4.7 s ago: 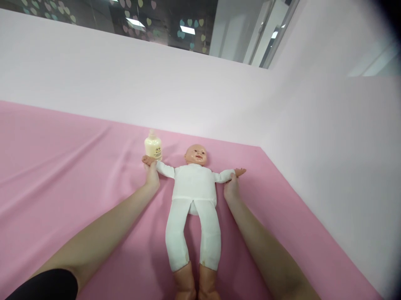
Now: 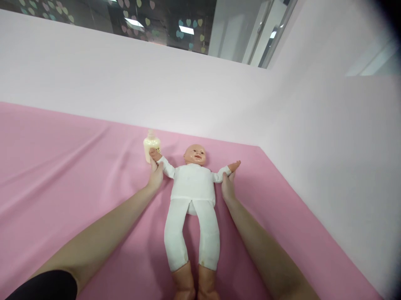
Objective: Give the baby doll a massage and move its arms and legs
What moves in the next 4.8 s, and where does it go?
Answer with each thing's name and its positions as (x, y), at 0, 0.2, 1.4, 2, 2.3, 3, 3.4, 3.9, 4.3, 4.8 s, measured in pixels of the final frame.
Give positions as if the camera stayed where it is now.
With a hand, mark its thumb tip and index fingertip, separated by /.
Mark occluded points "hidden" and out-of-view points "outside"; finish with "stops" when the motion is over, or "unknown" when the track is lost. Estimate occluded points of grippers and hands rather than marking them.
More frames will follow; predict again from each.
left hand: (162, 162)/(155, 153) (171, 165)/(163, 151) (180, 172)/(173, 154) (185, 179)/(186, 167) (177, 171)/(174, 154) (178, 171)/(174, 156) (182, 176)/(180, 159) (175, 171)/(177, 160) (176, 171)/(175, 160) (181, 174)/(178, 158)

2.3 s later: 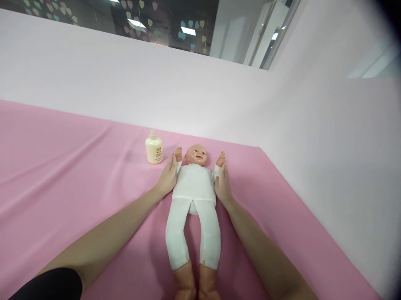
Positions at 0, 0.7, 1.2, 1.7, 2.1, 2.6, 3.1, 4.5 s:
right hand: (216, 175)/(223, 162) (215, 177)/(226, 164) (209, 182)/(219, 166) (216, 176)/(218, 165) (216, 176)/(221, 167) (213, 179)/(220, 165) (217, 176)/(221, 163) (217, 175)/(225, 162)

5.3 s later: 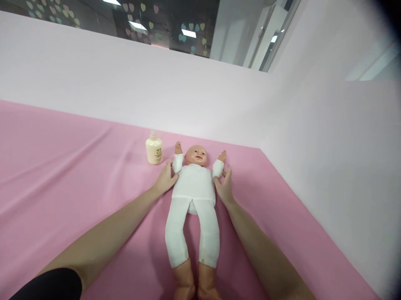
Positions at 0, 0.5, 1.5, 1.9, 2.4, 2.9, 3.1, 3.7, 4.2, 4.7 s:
left hand: (178, 173)/(174, 157) (179, 171)/(172, 155) (179, 172)/(172, 154) (184, 176)/(180, 158) (177, 171)/(172, 155) (178, 171)/(177, 162) (177, 171)/(175, 163) (186, 182)/(185, 165) (176, 169)/(173, 156) (176, 171)/(177, 162)
right hand: (215, 176)/(228, 164) (215, 176)/(222, 164) (214, 176)/(225, 164) (209, 179)/(218, 165) (217, 175)/(222, 163) (215, 175)/(216, 168) (215, 175)/(216, 169) (206, 182)/(216, 167) (215, 177)/(222, 164) (215, 177)/(216, 166)

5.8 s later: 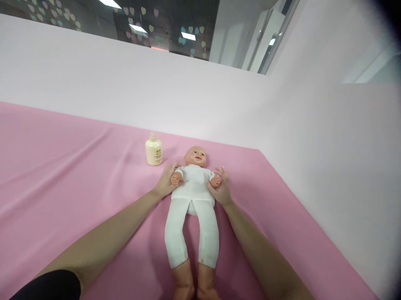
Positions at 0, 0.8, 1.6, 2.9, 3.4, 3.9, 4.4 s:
left hand: (184, 181)/(179, 162) (175, 171)/(175, 161) (183, 176)/(173, 157) (178, 173)/(168, 155) (176, 172)/(169, 156) (176, 173)/(174, 162) (183, 177)/(172, 155)
right hand: (208, 182)/(221, 167) (215, 178)/(219, 166) (209, 182)/(221, 167) (215, 177)/(229, 164) (212, 178)/(225, 165) (215, 178)/(218, 169) (212, 181)/(224, 166)

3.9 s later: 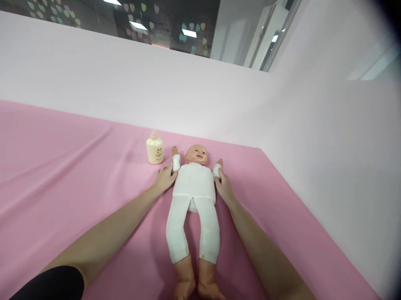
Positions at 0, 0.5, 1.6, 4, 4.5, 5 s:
left hand: (177, 171)/(175, 160) (184, 175)/(173, 153) (178, 171)/(170, 156) stops

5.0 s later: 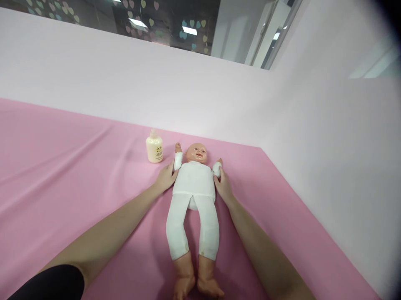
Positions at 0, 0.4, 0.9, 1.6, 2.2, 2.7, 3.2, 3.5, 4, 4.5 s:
left hand: (179, 170)/(178, 159) (181, 170)/(175, 154) (179, 169)/(178, 159) (176, 165)/(171, 155) (177, 166)/(175, 160) (178, 168)/(177, 158) (184, 178)/(188, 169) (179, 168)/(177, 153) (177, 167)/(179, 165) (179, 169)/(178, 160)
right hand: (215, 175)/(218, 166) (213, 176)/(226, 162) (214, 174)/(224, 164) (215, 173)/(219, 161) (216, 173)/(218, 165) (214, 174)/(219, 163) (212, 178)/(212, 173) (215, 174)/(219, 164) (216, 173)/(213, 170) (212, 175)/(217, 164)

